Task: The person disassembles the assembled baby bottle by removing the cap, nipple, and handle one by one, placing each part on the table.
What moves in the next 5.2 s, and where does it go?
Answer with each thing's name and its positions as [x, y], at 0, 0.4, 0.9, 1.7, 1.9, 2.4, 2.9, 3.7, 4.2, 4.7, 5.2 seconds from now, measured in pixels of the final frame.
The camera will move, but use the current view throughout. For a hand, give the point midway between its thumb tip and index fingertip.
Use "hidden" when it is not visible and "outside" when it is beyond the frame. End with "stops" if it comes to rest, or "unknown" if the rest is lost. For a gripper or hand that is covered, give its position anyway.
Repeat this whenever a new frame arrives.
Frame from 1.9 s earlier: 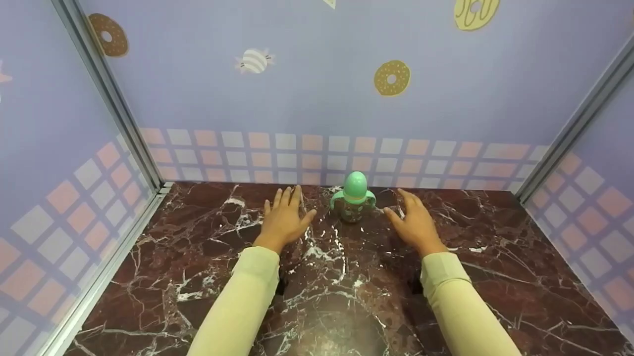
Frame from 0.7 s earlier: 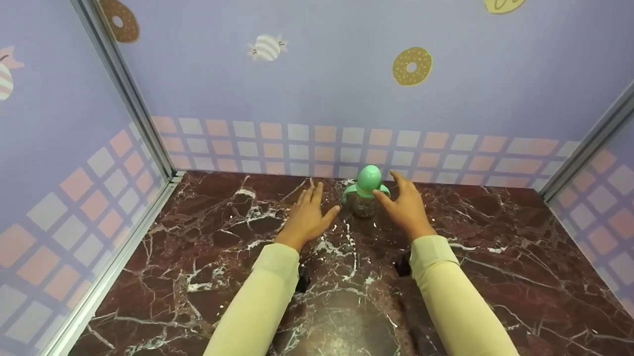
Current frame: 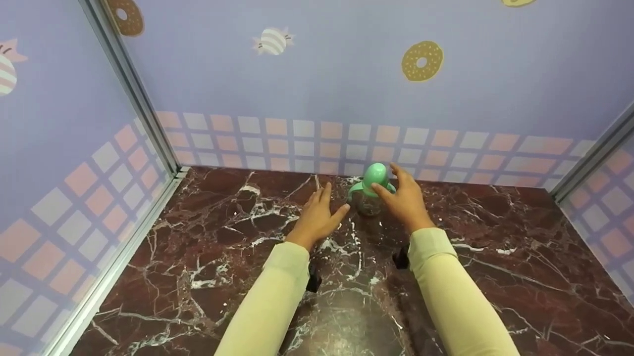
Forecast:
green dome bottle cap: [375, 176] [376, 176] [376, 176] [375, 177] [375, 179] [376, 185] [373, 191] [365, 202] [363, 206] [364, 210] [364, 214]
clear baby bottle with green handles: [369, 201] [369, 200] [369, 200] [368, 202] [368, 202] [368, 209] [366, 215] [360, 224] [358, 228] [359, 232] [356, 235]
right hand: [378, 170] [375, 169] [372, 167] [370, 171] [371, 173] [370, 180] [367, 186] [360, 196] [358, 201] [360, 205] [355, 207]

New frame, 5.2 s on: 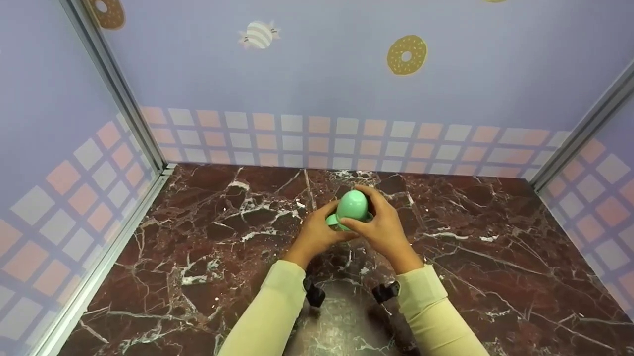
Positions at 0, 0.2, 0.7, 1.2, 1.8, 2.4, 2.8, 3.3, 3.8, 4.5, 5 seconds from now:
green dome bottle cap: [353, 206] [352, 206] [352, 209] [354, 210] [354, 211] [356, 213] [356, 213] [363, 210] [372, 207] [381, 207] [388, 211]
right hand: [344, 199] [342, 200] [340, 202] [343, 202] [342, 204] [345, 207] [346, 208] [355, 205] [363, 203] [373, 201] [380, 204]

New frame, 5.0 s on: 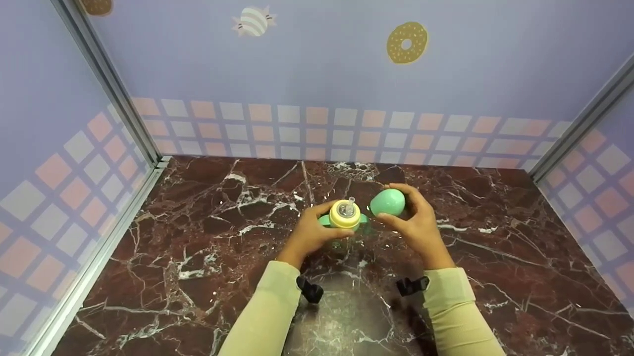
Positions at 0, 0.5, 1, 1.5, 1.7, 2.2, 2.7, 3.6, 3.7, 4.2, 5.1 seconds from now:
green dome bottle cap: [387, 204] [396, 208] [402, 213] [410, 219] [412, 222] [416, 227] [416, 230] stops
right hand: [379, 197] [387, 202] [393, 207] [401, 212] [404, 215] [408, 220] [409, 224] [409, 226] [409, 226] [410, 220] [400, 210]

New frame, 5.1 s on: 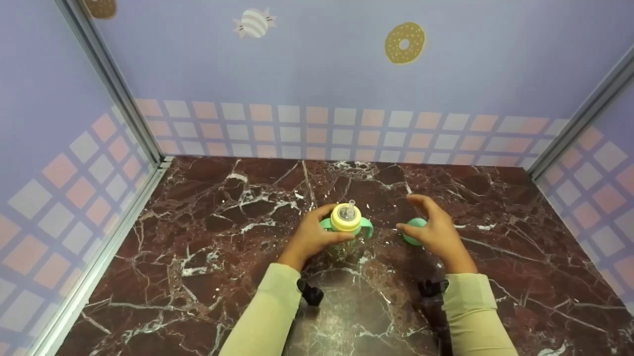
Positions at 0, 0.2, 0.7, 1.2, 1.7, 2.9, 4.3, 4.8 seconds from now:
left hand: [346, 218] [347, 217] [347, 219] [349, 219] [351, 220] [356, 220] [356, 225] [357, 225]
right hand: [399, 207] [395, 207] [387, 208] [377, 209] [369, 211] [348, 217] stops

